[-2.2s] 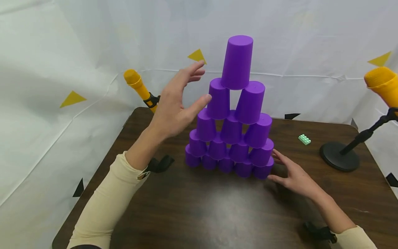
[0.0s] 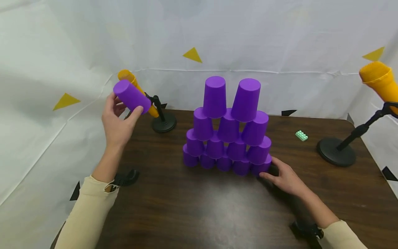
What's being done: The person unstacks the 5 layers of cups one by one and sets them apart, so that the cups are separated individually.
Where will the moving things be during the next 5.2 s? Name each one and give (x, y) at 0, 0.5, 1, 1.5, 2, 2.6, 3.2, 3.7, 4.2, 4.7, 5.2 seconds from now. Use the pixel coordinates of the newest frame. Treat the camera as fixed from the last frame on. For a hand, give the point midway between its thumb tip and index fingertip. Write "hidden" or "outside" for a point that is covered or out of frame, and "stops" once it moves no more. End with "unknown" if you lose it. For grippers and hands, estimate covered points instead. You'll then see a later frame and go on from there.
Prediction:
purple plastic cup: (132, 98) (118, 133) (114, 141) (115, 141) stops
purple plastic cup: (215, 98) (215, 98) (215, 98) (215, 98) (215, 98) (215, 98) (215, 97) (189, 91) (128, 121) (128, 140) (129, 142)
left hand: (139, 99) (122, 133) (118, 141) (118, 141) (122, 107) (213, 86) (218, 91) (189, 86) (132, 115) (131, 135) (132, 137)

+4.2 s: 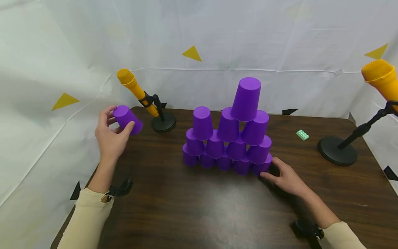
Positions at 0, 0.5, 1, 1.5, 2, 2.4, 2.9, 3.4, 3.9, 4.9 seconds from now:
purple plastic cup: (127, 120) (128, 139) stops
purple plastic cup: (246, 100) (246, 100) (246, 100) (246, 100) (246, 100) (246, 100) (246, 100) (246, 99) (224, 92) (142, 136)
left hand: (131, 115) (130, 134) (132, 136) (131, 136) (136, 116) (194, 93) (247, 92) (247, 94) (222, 91) (145, 132)

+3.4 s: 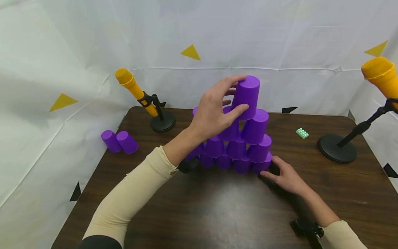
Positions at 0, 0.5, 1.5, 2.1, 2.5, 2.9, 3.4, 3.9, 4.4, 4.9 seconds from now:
purple plastic cup: (246, 98) (223, 92) (141, 136) (142, 141) (142, 142) (140, 140) stops
purple plastic cup: (196, 113) (196, 113) (196, 113) (196, 113) (196, 113) (196, 113) (196, 113) (202, 123) (173, 121) (156, 136)
left hand: (246, 94) (222, 90) (145, 132) (146, 138) (145, 139) (146, 129) (194, 118) (204, 119) (174, 118) (159, 132)

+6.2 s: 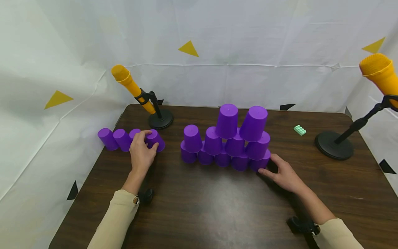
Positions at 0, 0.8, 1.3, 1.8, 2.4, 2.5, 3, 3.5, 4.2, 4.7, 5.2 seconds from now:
purple plastic cup: (227, 121) (227, 121) (227, 121) (226, 121) (130, 131) (114, 137) (99, 152) stops
left hand: (158, 137) (193, 114) (232, 116) (231, 118) (135, 127) (118, 132) (103, 147) (102, 148) (98, 141) (177, 120) (250, 121)

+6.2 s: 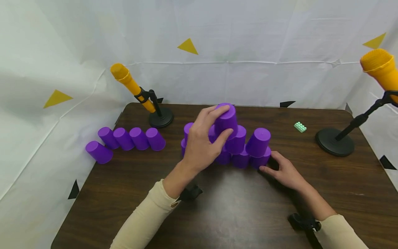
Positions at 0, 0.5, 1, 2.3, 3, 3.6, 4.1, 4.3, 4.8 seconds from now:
purple plastic cup: (226, 121) (127, 134) (114, 149) stops
purple plastic cup: (188, 131) (188, 131) (188, 131) (188, 131) (188, 131) (190, 138) (137, 145) (132, 151) (134, 152)
left hand: (230, 119) (131, 130) (117, 144) (116, 140) (194, 133) (192, 135) (140, 142) (136, 146) (136, 147)

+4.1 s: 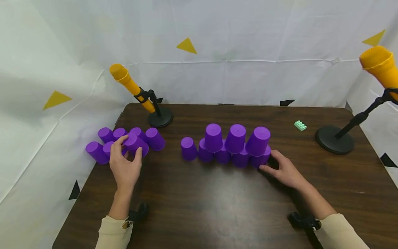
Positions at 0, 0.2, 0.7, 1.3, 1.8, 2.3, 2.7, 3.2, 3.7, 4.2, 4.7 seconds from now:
purple plastic cup: (213, 138) (213, 138) (213, 138) (213, 138) (213, 138) (214, 138) (212, 138) (161, 136) (148, 151) stops
left hand: (140, 142) (136, 146) (136, 147) (131, 143) (192, 137) (219, 136) (214, 136) (164, 135) (153, 148) (153, 150) (153, 145)

